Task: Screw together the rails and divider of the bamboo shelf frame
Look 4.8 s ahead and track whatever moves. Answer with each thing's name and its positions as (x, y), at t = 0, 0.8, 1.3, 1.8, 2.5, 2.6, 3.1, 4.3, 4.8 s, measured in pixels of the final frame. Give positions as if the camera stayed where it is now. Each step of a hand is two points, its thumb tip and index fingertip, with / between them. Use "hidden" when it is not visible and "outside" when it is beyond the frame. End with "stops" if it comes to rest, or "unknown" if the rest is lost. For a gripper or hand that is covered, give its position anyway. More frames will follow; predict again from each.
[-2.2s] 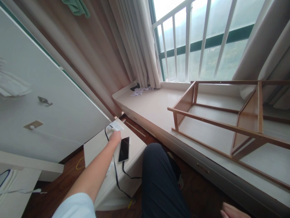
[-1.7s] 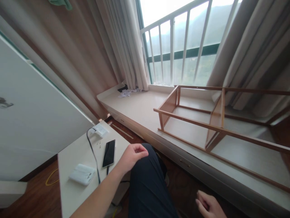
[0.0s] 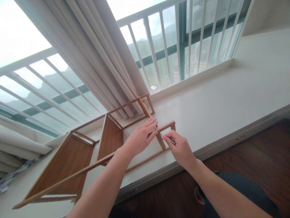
silver hex key: (172, 141) (167, 137) (169, 138) (175, 142) (167, 141) (165, 140) (164, 140) (165, 139) (164, 137)
left hand: (158, 133)/(160, 123) (157, 132)/(160, 123) (157, 131)/(157, 122) (156, 144)/(160, 149) (167, 139)/(169, 141) (165, 138)/(167, 139) (164, 137)/(167, 138) (157, 133)/(161, 123) (157, 133)/(161, 123)
right hand: (164, 137)/(165, 141) (160, 133)/(161, 136) (160, 135)/(163, 136) (172, 143)/(172, 141) (170, 149)/(168, 150) (170, 148)/(168, 149) (168, 147)/(166, 148) stops

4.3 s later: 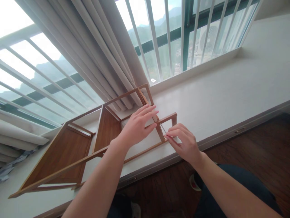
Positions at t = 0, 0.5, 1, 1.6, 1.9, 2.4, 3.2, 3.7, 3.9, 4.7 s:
right hand: (167, 136)/(167, 138) (168, 136)/(166, 139) (169, 136)/(169, 137) (170, 134)/(170, 129) (169, 133)/(170, 130) (168, 133)/(171, 133) (167, 133)/(171, 140) (166, 134)/(168, 142) (168, 133)/(168, 141) (171, 134)/(168, 136)

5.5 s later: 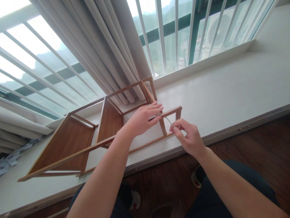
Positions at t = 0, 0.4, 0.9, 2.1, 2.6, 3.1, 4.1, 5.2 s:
left hand: (160, 117)/(165, 109) (160, 117)/(166, 108) (161, 117)/(166, 109) (161, 117)/(166, 109) (161, 117)/(166, 109) (161, 117)/(166, 109) (161, 117)/(165, 108) (159, 112)/(163, 104)
right hand: (174, 127)/(173, 132) (174, 128)/(173, 131) (170, 131)/(172, 133) (172, 129)/(170, 135) (170, 128)/(165, 138) (170, 126)/(163, 137) (172, 128)/(166, 129) (171, 127)/(166, 136)

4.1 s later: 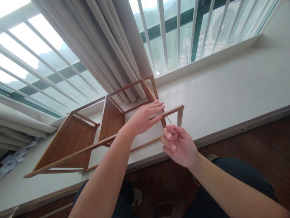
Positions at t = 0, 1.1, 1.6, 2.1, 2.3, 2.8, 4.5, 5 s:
silver hex key: (170, 122) (174, 122) (175, 121) (176, 124) (181, 124) (185, 127) hidden hidden
left hand: (162, 116)/(167, 107) (160, 110)/(165, 102) unknown
right hand: (174, 127)/(168, 128) (173, 126)/(168, 135) (176, 128)/(170, 136) (180, 131)/(173, 139) (184, 132)/(177, 139) (186, 135)/(180, 140) unknown

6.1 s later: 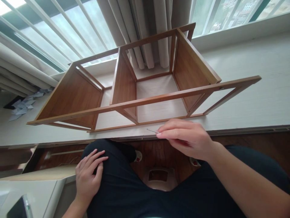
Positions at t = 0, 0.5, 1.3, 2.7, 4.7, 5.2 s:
silver hex key: (153, 131) (146, 110) (180, 105) (212, 104) (248, 72) (232, 76)
right hand: (169, 138)/(156, 140) (154, 115)/(146, 115) (185, 112)/(180, 109) (221, 111)/(216, 108) (257, 80)/(254, 75) (241, 81)/(238, 76)

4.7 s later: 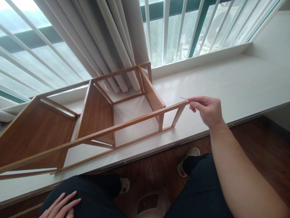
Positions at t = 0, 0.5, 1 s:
silver hex key: (184, 99) (177, 100) (185, 96)
right hand: (190, 103)/(188, 101) (183, 104)/(181, 101) (188, 101)/(187, 97)

